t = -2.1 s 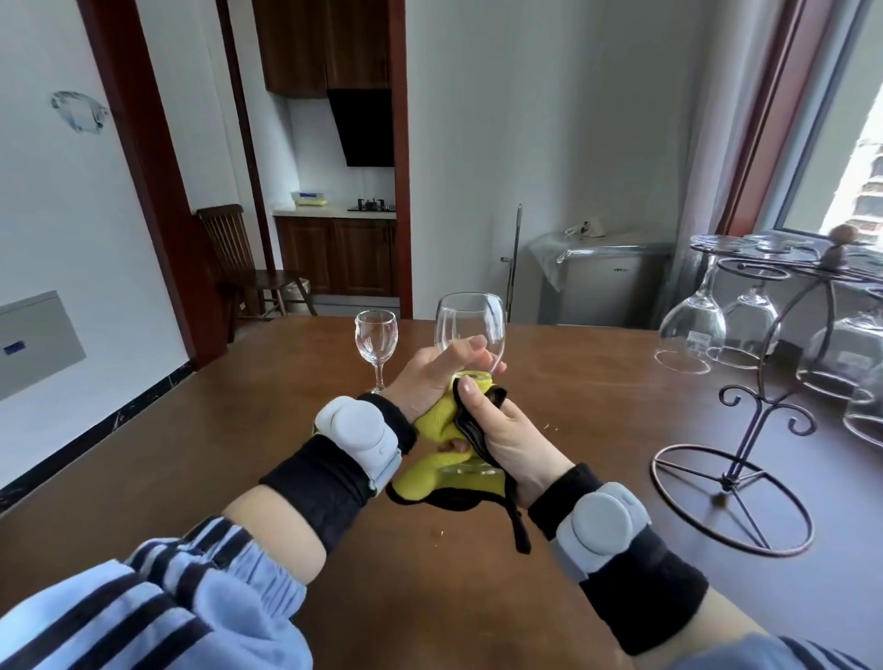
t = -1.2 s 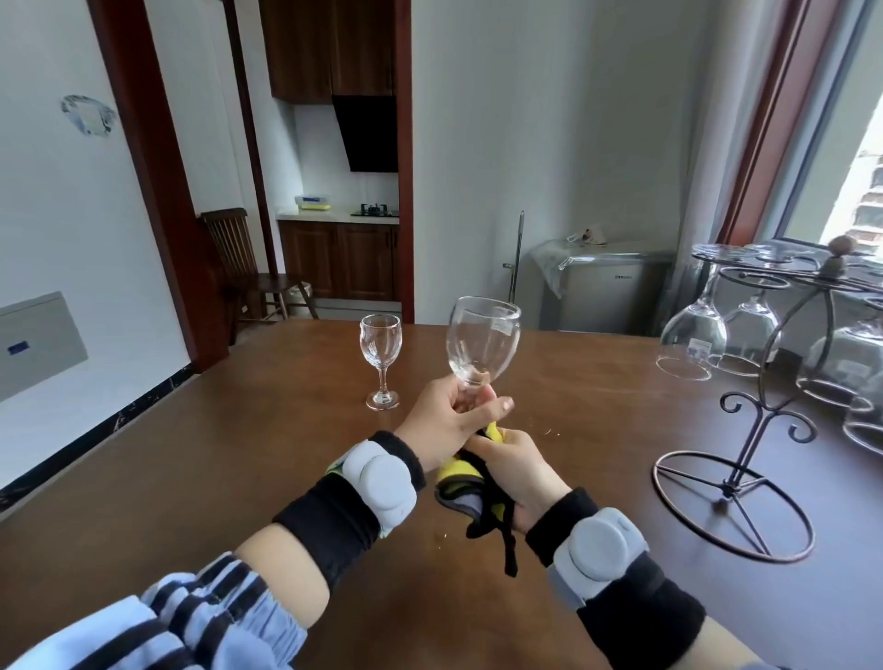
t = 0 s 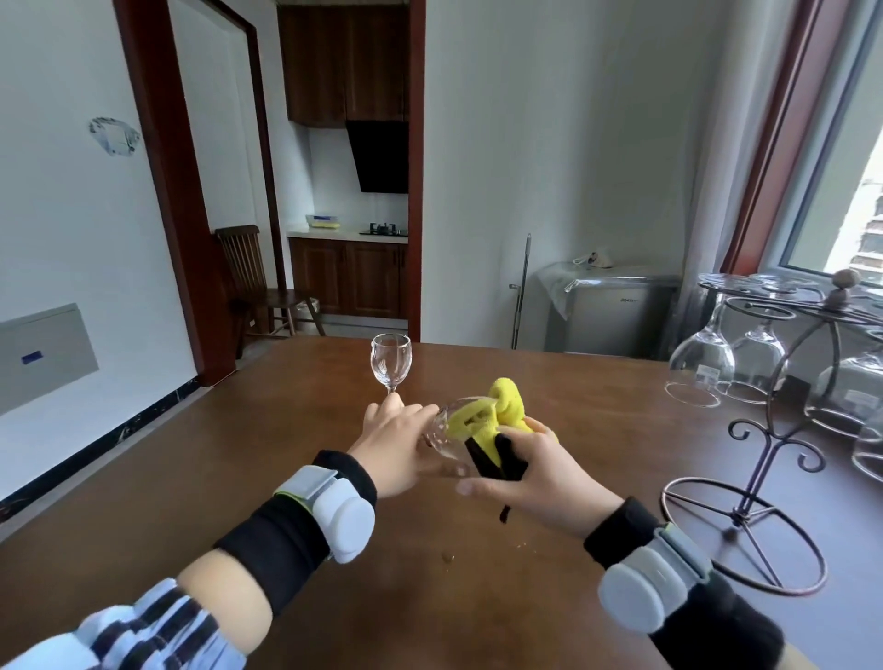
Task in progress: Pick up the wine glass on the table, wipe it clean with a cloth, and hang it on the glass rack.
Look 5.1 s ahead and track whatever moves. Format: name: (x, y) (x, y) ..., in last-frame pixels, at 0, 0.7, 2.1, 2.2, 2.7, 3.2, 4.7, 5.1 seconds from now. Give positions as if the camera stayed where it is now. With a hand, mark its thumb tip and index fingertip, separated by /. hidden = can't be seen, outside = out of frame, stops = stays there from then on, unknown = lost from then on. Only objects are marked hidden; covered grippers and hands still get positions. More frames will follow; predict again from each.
large clear wine glass: (455, 428) (466, 407) (471, 378) (473, 377) (467, 376) (439, 358) (443, 367) (446, 380)
yellow cloth with black trim: (494, 427) (493, 423) (497, 426) (493, 425) (483, 406) (480, 405) (487, 424) (481, 437)
left hand: (465, 457)/(437, 436) (476, 427)/(453, 403) (494, 363)/(486, 356) (496, 360)/(487, 354) (486, 337)/(480, 355) (468, 337)/(475, 346) (481, 358)/(467, 359) (471, 373)/(460, 369)
right hand: (455, 488)/(499, 474) (466, 429)/(458, 426) (519, 359)/(468, 378) (523, 358)/(465, 375) (468, 453)/(442, 420) (489, 373)/(453, 375) (496, 383)/(461, 389) (503, 389)/(471, 422)

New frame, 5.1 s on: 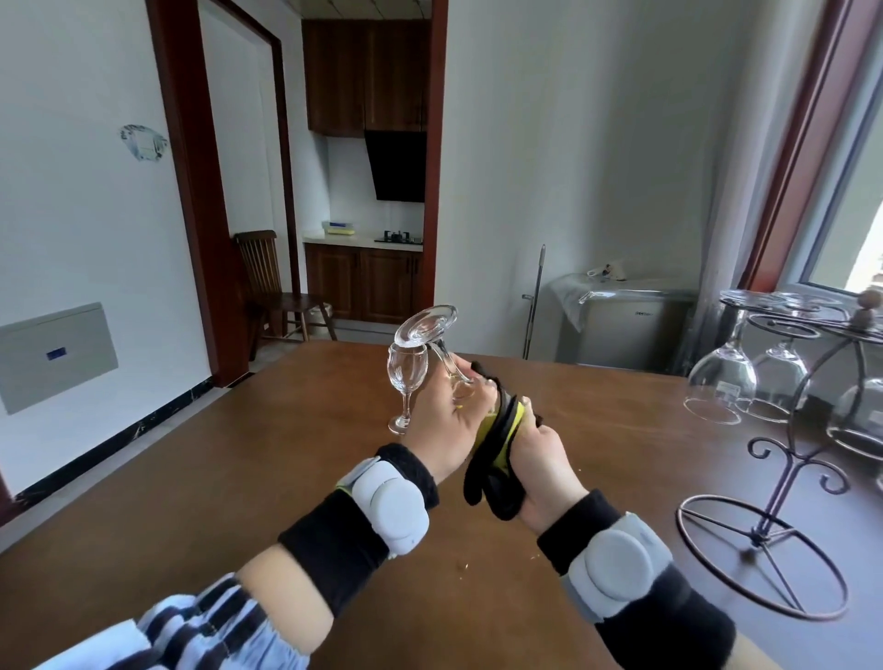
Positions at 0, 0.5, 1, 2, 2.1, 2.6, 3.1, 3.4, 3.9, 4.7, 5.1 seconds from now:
large clear wine glass: (465, 387) (451, 403) (435, 404) (471, 409) (478, 414) (513, 432) (524, 411) (519, 409) (528, 386) (820, 393) outside
yellow cloth with black trim: (498, 445) (547, 407) (539, 401) (478, 423) (484, 425) (511, 435) (533, 414) (536, 414) (535, 400) outside outside
left hand: (491, 381)/(480, 377) (462, 380)/(469, 387) (439, 374)/(445, 378) (510, 377)/(495, 399) (513, 387)/(508, 409) (529, 423)/(475, 352) (534, 410)/(524, 388) (525, 399)/(526, 364) (545, 367)/(549, 397) (862, 398)/(878, 391) outside
right hand: (521, 397)/(488, 430) (597, 367)/(537, 367) (594, 366)/(541, 348) (495, 387)/(497, 359) (498, 385)/(500, 363) (521, 388)/(493, 400) (564, 375)/(526, 399) (554, 366)/(514, 381) (537, 389)/(533, 394) outside outside

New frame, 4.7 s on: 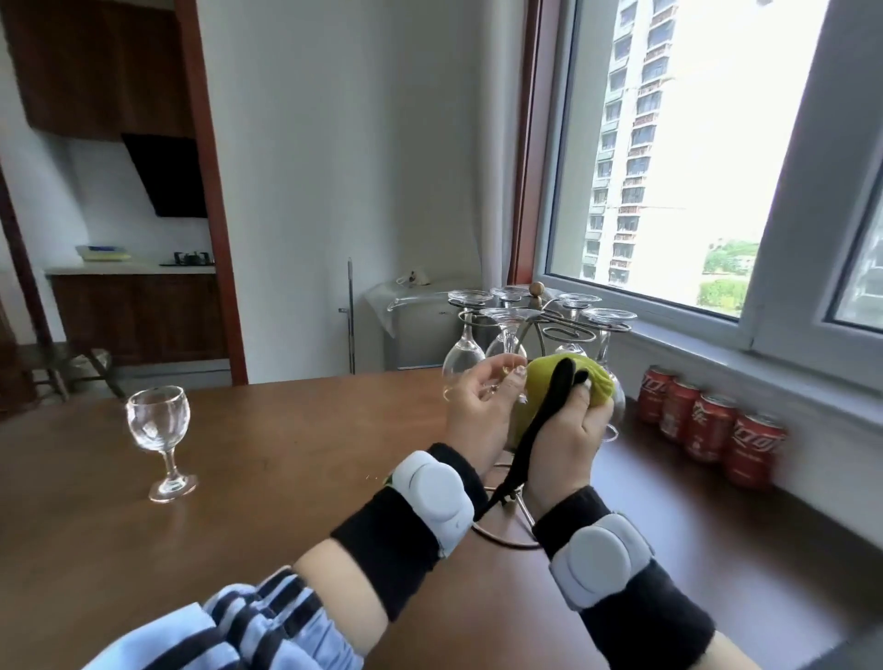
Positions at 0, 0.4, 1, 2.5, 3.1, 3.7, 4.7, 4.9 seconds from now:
large clear wine glass: (506, 370) (554, 382) (588, 369) (492, 421) stops
yellow cloth with black trim: (555, 391) (575, 391) (605, 395) (517, 382) (319, 457) (247, 517) (269, 453) (261, 421)
left hand: (525, 370)/(532, 362) (547, 363)/(554, 354) (592, 370)/(598, 352) (499, 398)/(498, 402) (299, 416)/(303, 414) (209, 467)/(204, 463) (186, 430)/(159, 430) (188, 409)/(181, 434)
right hand: (584, 380)/(579, 372) (602, 382)/(592, 369) (632, 387)/(620, 376) (539, 376)/(523, 371) (375, 380)/(310, 401) (252, 464)/(251, 480) (272, 414)/(267, 427) (264, 386)/(257, 386)

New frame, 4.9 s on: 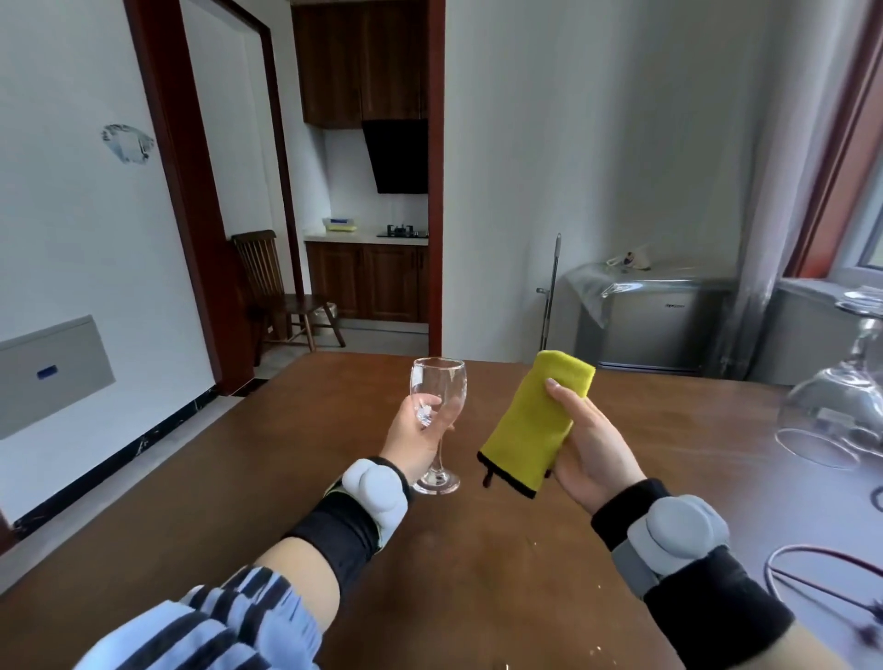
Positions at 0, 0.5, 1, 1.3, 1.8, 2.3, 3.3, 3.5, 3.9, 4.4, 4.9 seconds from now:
small clear wine glass: (437, 412) (503, 454) (536, 458) (548, 457) (544, 451) (550, 453) (562, 454) (557, 456) (557, 442) (563, 446) (565, 444)
yellow cloth with black trim: (535, 423) (531, 402) (582, 406) (596, 410) (589, 402) (598, 404) (601, 418) (595, 425) (605, 412) (596, 430) (612, 413)
left hand: (463, 393)/(441, 411) (480, 383)/(557, 406) (540, 377)/(552, 405) (556, 384)/(558, 423) (553, 391)/(559, 418) (563, 409)/(546, 442) (576, 428)/(542, 468) (553, 408)/(563, 468) (582, 423)/(536, 456) (561, 449)/(562, 489) (567, 457)/(556, 487)
right hand: (544, 384)/(531, 380) (502, 391)/(513, 361) (583, 370)/(575, 362) (612, 376)/(585, 377) (547, 391)/(596, 355) (559, 389)/(625, 365) (583, 392)/(594, 375) (594, 400)/(575, 379) (596, 369)/(593, 368) (605, 380)/(579, 378) (584, 376)/(618, 372)

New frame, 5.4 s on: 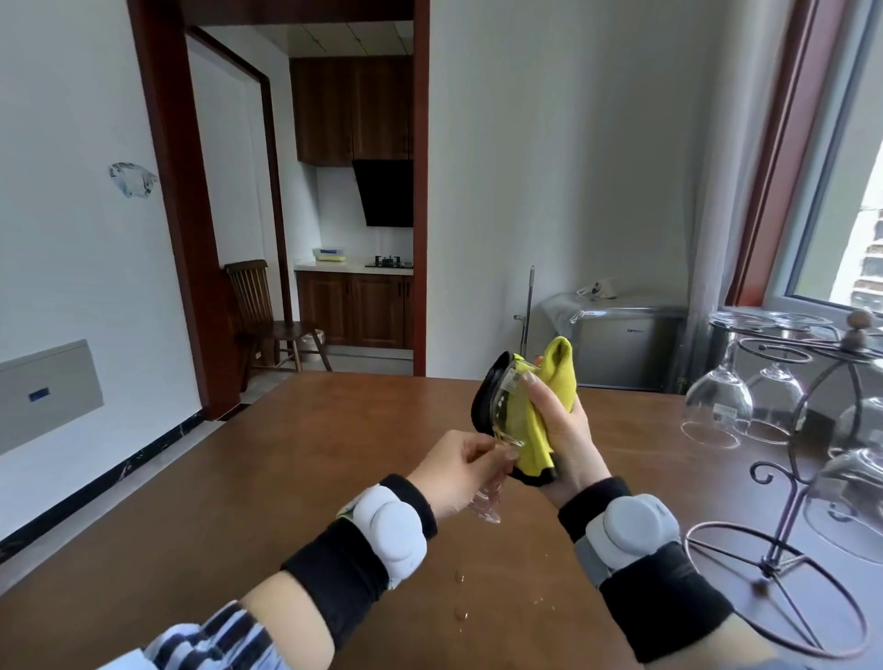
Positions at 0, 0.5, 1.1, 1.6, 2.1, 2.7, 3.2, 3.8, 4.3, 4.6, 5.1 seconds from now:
small clear wine glass: (508, 428) (505, 433) (506, 425) (514, 411) (462, 413) (425, 413) (405, 393) (463, 403) (474, 436) (462, 431) (467, 429)
yellow cloth with black trim: (530, 409) (530, 416) (532, 417) (513, 439) (468, 461) (457, 477) (485, 458) (480, 501) (437, 523) (456, 498) (464, 494)
left hand: (514, 447)/(501, 479) (502, 450)/(506, 478) (503, 430)/(495, 452) (495, 440)/(487, 402) (500, 405)/(470, 386) (444, 378)/(444, 387) (418, 362)/(422, 379) (488, 392)/(471, 370) (511, 438)/(483, 389) (495, 421)/(479, 419) (504, 415)/(465, 393)
right hand: (519, 376)/(523, 367) (527, 376)/(526, 372) (509, 385)/(510, 392) (481, 425)/(475, 421) (435, 454)/(443, 486) (455, 473)/(445, 457) (494, 423)/(446, 428) (481, 465)/(471, 481) (441, 511)/(421, 507) (485, 433)/(444, 454) (479, 440)/(429, 457)

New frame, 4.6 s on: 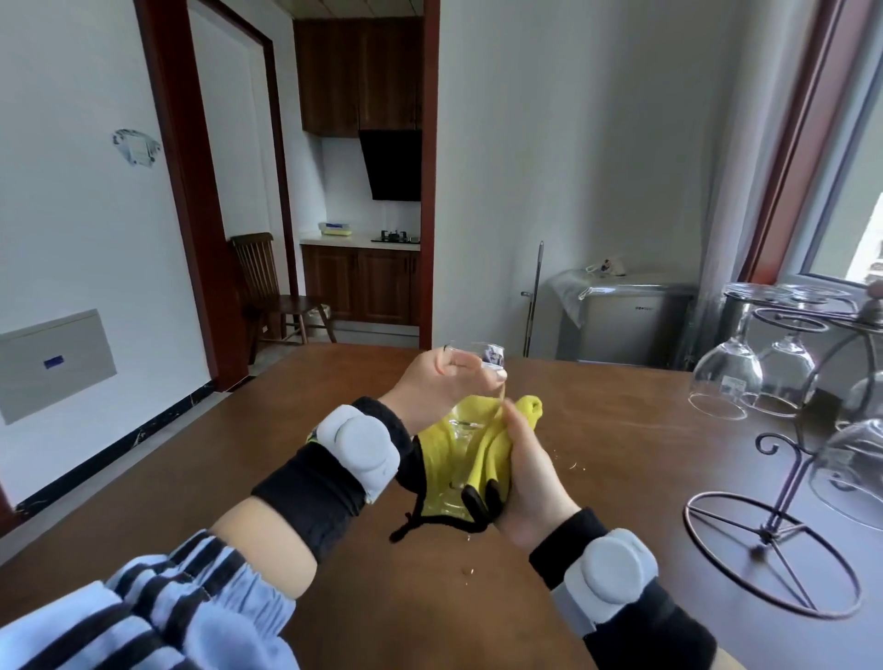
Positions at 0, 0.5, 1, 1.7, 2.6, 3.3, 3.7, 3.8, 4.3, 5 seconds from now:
small clear wine glass: (472, 397) (478, 394) (488, 424) (504, 411) (490, 409) (488, 415) (487, 388) (475, 382) (470, 393) (469, 400)
yellow cloth with black trim: (465, 460) (474, 456) (514, 443) (541, 412) (547, 409) (537, 444) (518, 427) (506, 427) (498, 432) (498, 440)
left hand: (506, 386)/(489, 386) (515, 380)/(476, 360) (504, 363)/(506, 384) (517, 388)/(509, 388) (524, 431)/(504, 385) (523, 447)/(523, 377) (477, 354)/(490, 371) (470, 352)/(500, 364) (455, 359)/(495, 390) (456, 369)/(491, 393)
right hand: (495, 398)/(454, 418) (490, 403)/(439, 420) (506, 393)/(477, 393) (547, 393)/(502, 393) (536, 389)/(539, 438) (529, 404)/(501, 414) (527, 377)/(490, 388) (516, 375)/(479, 383) (481, 414)/(455, 422) (478, 413)/(456, 423)

